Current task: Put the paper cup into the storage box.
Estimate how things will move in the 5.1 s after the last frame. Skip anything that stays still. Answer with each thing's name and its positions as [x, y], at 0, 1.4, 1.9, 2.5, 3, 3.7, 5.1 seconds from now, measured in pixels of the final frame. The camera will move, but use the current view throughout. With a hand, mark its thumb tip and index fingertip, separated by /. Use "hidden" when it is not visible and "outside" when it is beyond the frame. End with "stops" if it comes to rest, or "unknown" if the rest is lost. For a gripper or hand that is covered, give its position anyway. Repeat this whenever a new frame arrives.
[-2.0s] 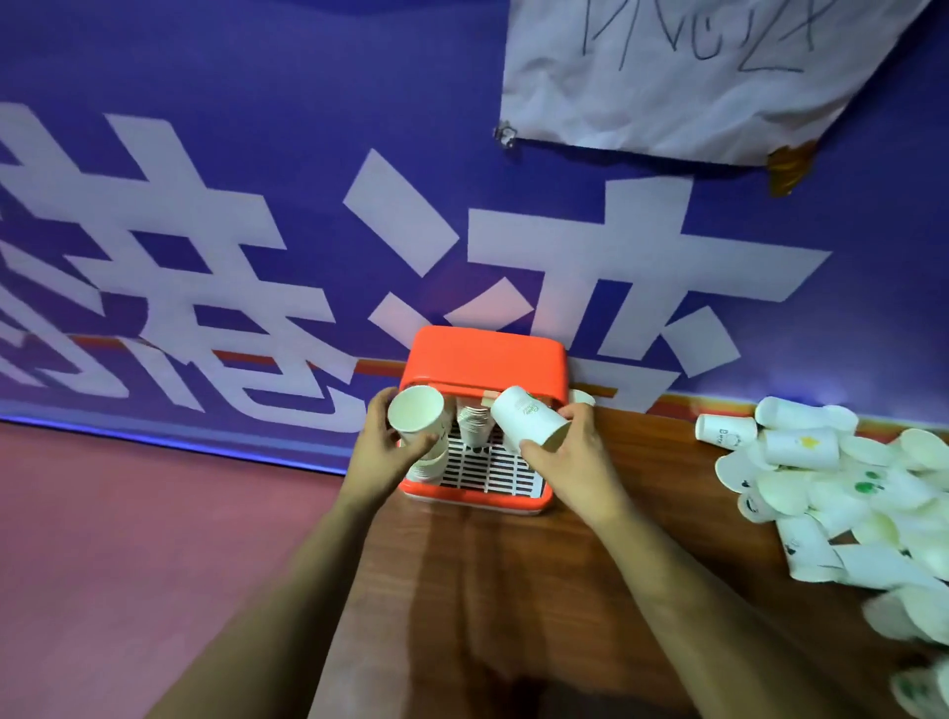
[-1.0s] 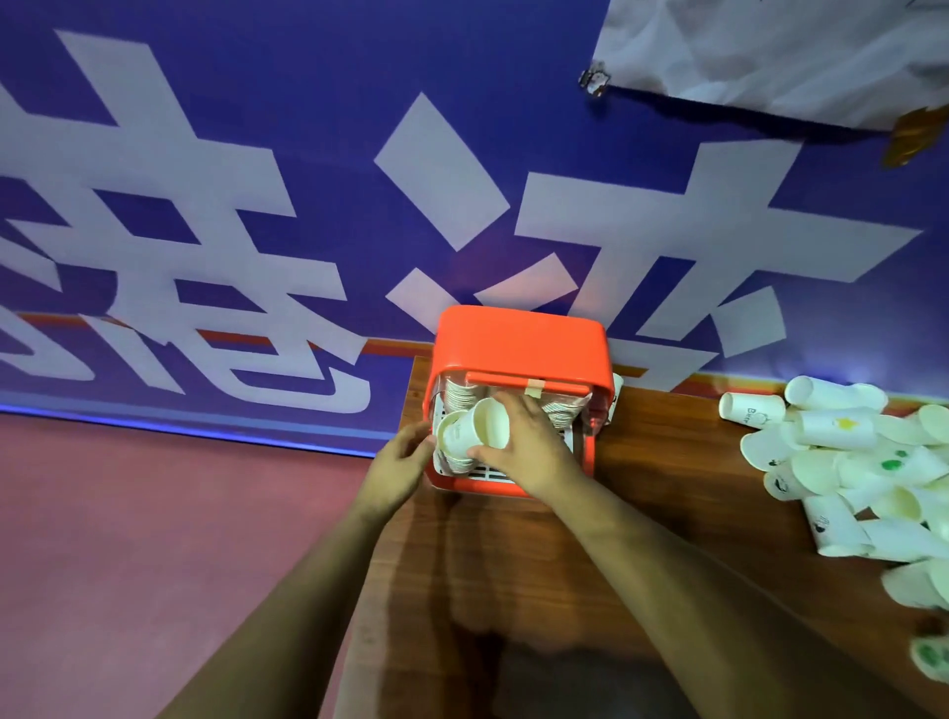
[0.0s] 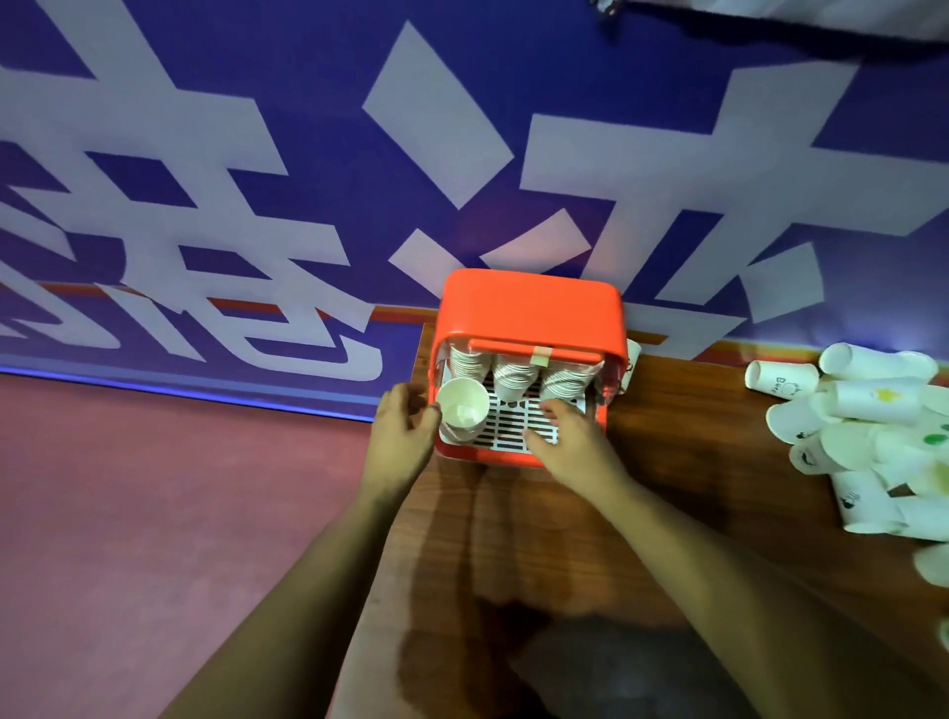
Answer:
paper cup with panda print: [629, 363] [648, 360] [692, 397] [627, 466] [444, 376] [456, 403] hidden
paper cup with yellow star: [878, 400] [878, 400] [842, 414] [688, 474] [582, 444] [498, 379] [456, 400]
left hand: [434, 404]/[430, 394] [670, 386]/[650, 370] [704, 422]/[660, 375] [648, 471]/[610, 410] [471, 392]/[420, 343] [461, 426]/[443, 387] [481, 489]/[457, 473]
right hand: [525, 432]/[540, 403] [847, 398]/[899, 385] [860, 407]/[862, 408] [705, 449]/[719, 451] [592, 434]/[602, 434] [492, 388]/[519, 352] [621, 492]/[639, 455]

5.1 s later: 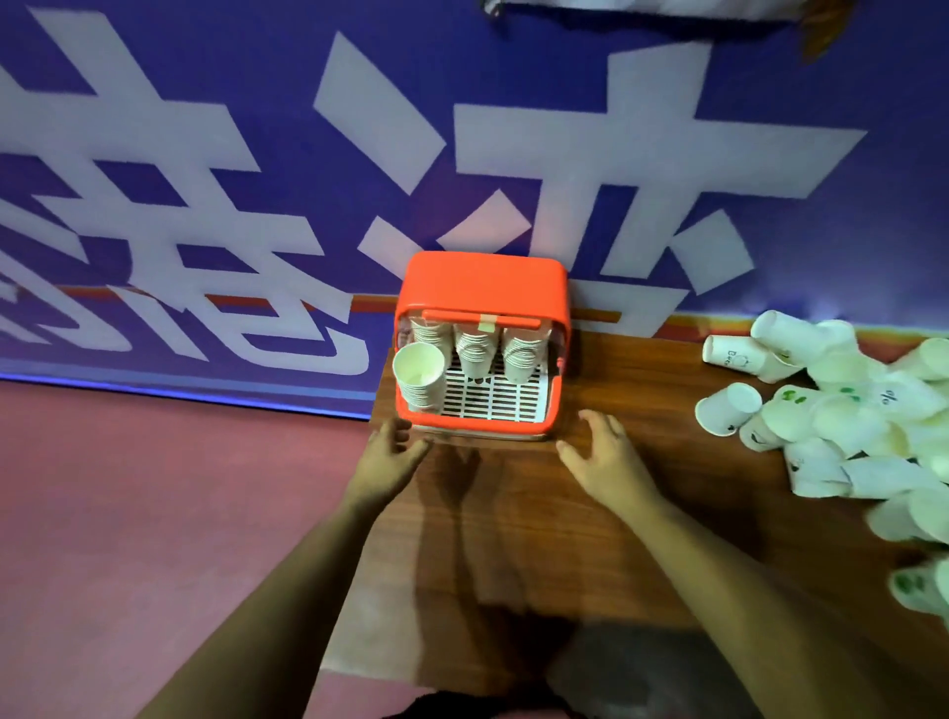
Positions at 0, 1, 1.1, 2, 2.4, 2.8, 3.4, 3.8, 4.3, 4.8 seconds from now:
white paper cup with dark mark: hidden outside outside [947, 528] [922, 502] [646, 435] [491, 385] [502, 392] [500, 394] hidden
paper cup with percent sign: outside outside outside outside outside [766, 470] [586, 389] [549, 373] [525, 383] [507, 396]
left hand: [434, 442]/[416, 432] outside/[920, 465] outside [944, 542]/[930, 529] [920, 495]/[900, 491] [668, 456]/[615, 394] [516, 404]/[471, 370] [516, 419]/[490, 374] [487, 382]/[491, 376] [488, 396]/[483, 381]
right hand: [560, 441]/[580, 410] outside outside outside outside [793, 481]/[789, 443] [580, 409]/[614, 359] [536, 394]/[566, 349] [516, 405]/[535, 361] [517, 420]/[530, 378]

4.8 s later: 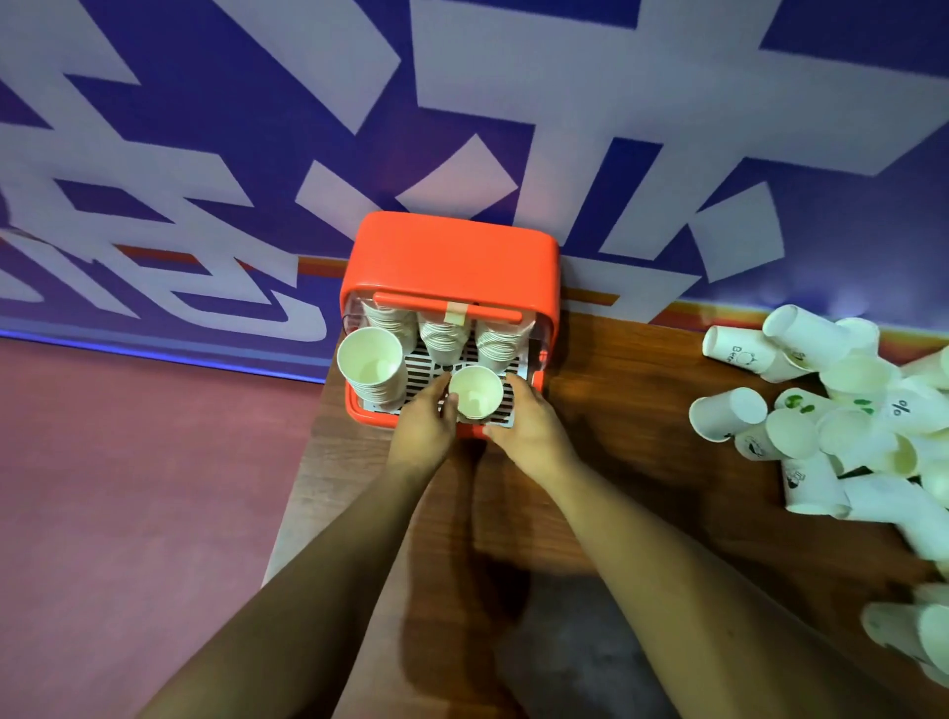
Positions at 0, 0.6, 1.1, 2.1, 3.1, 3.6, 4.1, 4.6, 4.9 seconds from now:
paper cup with cartoon figure: [728, 414] [728, 414] [740, 415] [637, 413] [478, 383] [462, 396] hidden hidden hidden
paper cup with blue logo: [778, 436] [778, 436] [780, 436] [716, 421] [570, 373] [498, 377] [474, 396] stops
left hand: [453, 395]/[448, 374] [698, 442]/[687, 419] [776, 435]/[764, 386] [665, 441]/[636, 388] [497, 410]/[470, 353] [456, 398]/[451, 371] [450, 402]/[453, 375] [512, 464]/[499, 434] [711, 526]/[687, 500]
right hand: [485, 427]/[505, 375] [817, 460]/[848, 427] [805, 466]/[803, 457] [734, 430]/[751, 432] [573, 378]/[602, 331] [492, 399]/[512, 350] [486, 417]/[489, 363] [669, 468]/[683, 431] [897, 582]/[920, 544]

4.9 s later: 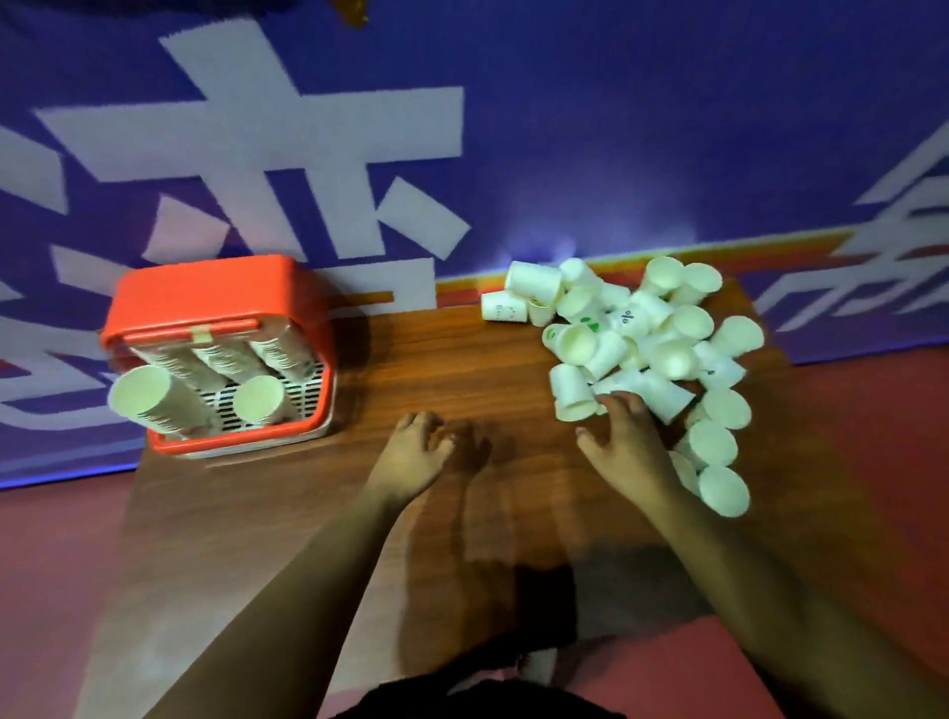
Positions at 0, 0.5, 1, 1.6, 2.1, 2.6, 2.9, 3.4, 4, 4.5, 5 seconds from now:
white paper cup: [681, 473] [678, 477] [665, 485] [493, 399] [235, 381] [262, 393] [258, 396] [234, 399] hidden hidden hidden
paper cup with green print: [722, 491] [722, 491] [716, 501] [600, 416] [368, 385] [318, 367] [285, 370] [264, 379] [274, 397] stops
left hand: [450, 438]/[441, 427] [707, 509]/[692, 435] [692, 510]/[690, 456] [520, 419]/[485, 376] [259, 392]/[211, 362] [277, 411]/[253, 375] [273, 418]/[256, 371] [200, 376]/[243, 374] [244, 407]/[246, 386] [369, 435]/[368, 429] [571, 410]/[587, 378]
right hand: [579, 434]/[599, 404] [753, 525]/[802, 479] [705, 521]/[739, 493] [590, 432]/[617, 390] [347, 401]/[379, 351] [291, 379]/[322, 333] [263, 387]/[285, 343] [237, 397]/[257, 349] [258, 417]/[278, 367] [493, 440]/[516, 408] [686, 451]/[719, 427]

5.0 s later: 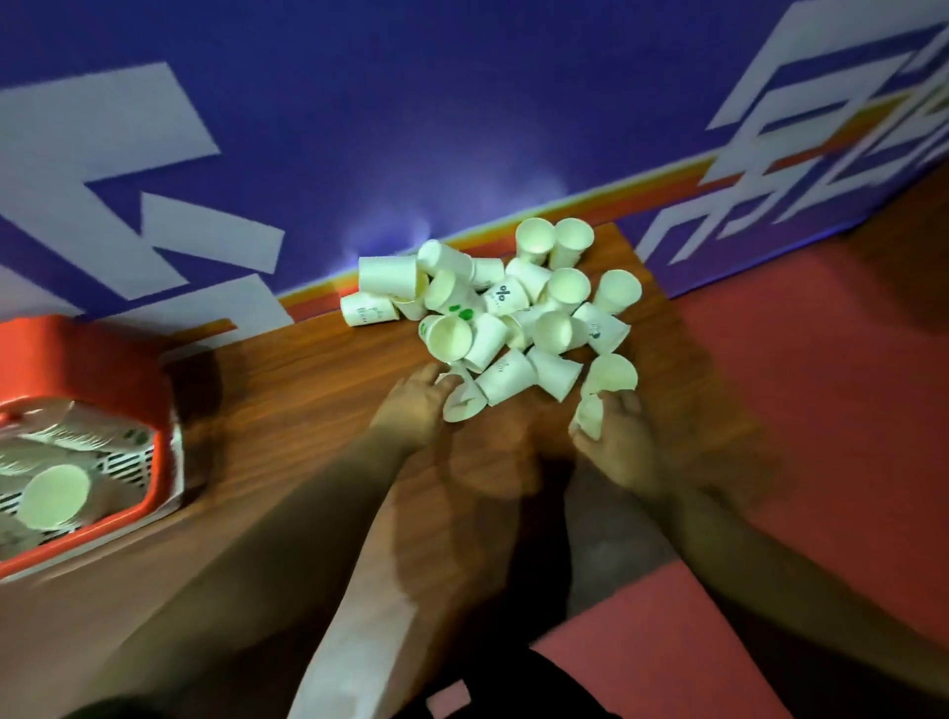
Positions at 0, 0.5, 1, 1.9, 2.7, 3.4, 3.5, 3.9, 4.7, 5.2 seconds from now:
paper cup with dark drawing: [463, 396] [462, 417] [377, 433] [84, 483] hidden hidden hidden hidden hidden hidden
paper cup with line drawing: [589, 417] [585, 421] [473, 394] [123, 444] [60, 489] stops
paper cup with green leaves: [446, 336] [446, 336] [446, 336] [446, 336] [446, 336] [446, 336] [446, 336] [309, 350] [266, 383] outside
white paper cup: hidden hidden hidden hidden hidden hidden hidden hidden [236, 398] outside
plain white paper cup: [390, 276] [390, 276] [390, 276] [390, 276] [390, 276] [390, 276] [390, 276] [390, 276] [341, 316] [153, 427]
left hand: [445, 417]/[457, 376] [466, 424]/[477, 385] [390, 421]/[360, 395] [72, 509]/[10, 473] [17, 507]/[24, 480] [170, 498]/[169, 485] [216, 451]/[213, 441] [322, 376]/[273, 342] [259, 393]/[237, 382] outside
right hand: [570, 433]/[600, 397] [590, 446]/[605, 442] [479, 423]/[497, 420] [102, 470]/[125, 426] [46, 515]/[49, 448] [249, 444]/[260, 410] [309, 404]/[321, 373] [394, 290]/[429, 266] [348, 321]/[356, 321] [153, 436]/[159, 415]

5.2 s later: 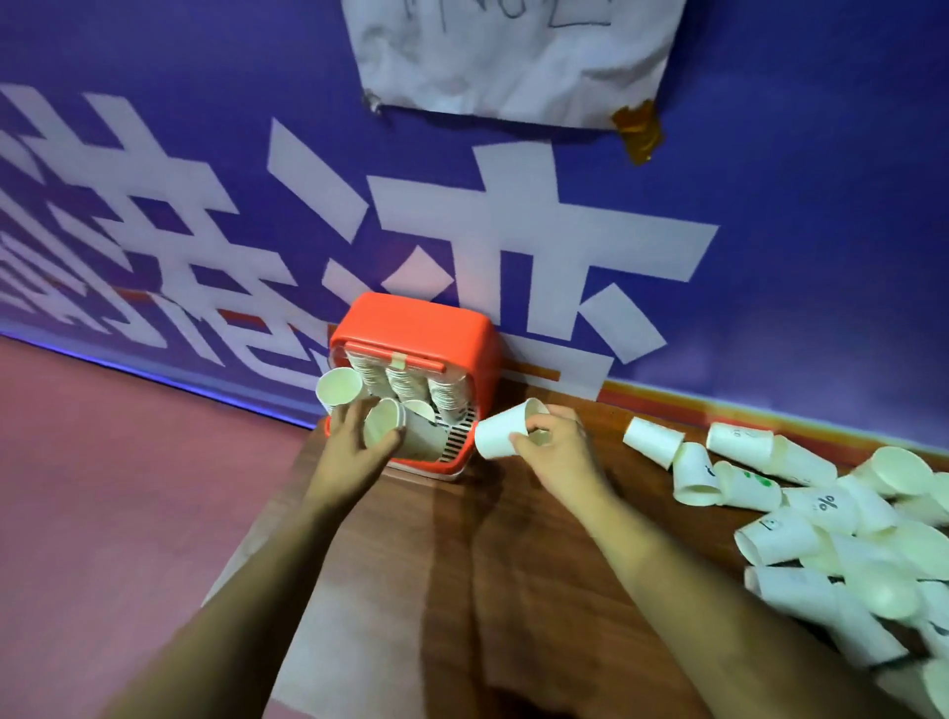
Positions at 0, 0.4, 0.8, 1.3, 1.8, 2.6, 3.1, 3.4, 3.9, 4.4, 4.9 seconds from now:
paper cup with green leaves: [411, 433] [349, 446] [352, 432] [389, 433] [415, 393] [413, 418] [402, 417] [394, 416] stops
white paper cup: [384, 424] [308, 431] [306, 411] [342, 397] [302, 370] [335, 390] [335, 390] [335, 390] [335, 390] hidden hidden
plain white paper cup: [510, 430] [404, 405] [396, 414] [388, 416] [379, 418] hidden hidden hidden hidden hidden hidden
paper cup with Dino print: [652, 440] [652, 440] [652, 440] [652, 440] [652, 440] [652, 440] [652, 440] [652, 440] [652, 440] [655, 442] [642, 463]
left hand: [401, 427]/[384, 402] [321, 433]/[312, 406] [313, 414]/[311, 395] [341, 393]/[347, 378] [320, 376]/[299, 348] [373, 418]/[375, 414] [378, 423]/[385, 406] [373, 431]/[377, 422] [500, 484]/[500, 474] [647, 456]/[666, 414] [648, 475]/[659, 434]
right hand: [513, 438]/[519, 425] [390, 428]/[420, 385] [388, 426]/[406, 381] [340, 432]/[368, 400] [382, 406]/[412, 368] [375, 435]/[416, 396] [397, 437]/[419, 401] [397, 436]/[425, 407] [638, 511]/[668, 493] [733, 502]/[760, 488] [684, 481]/[705, 469]

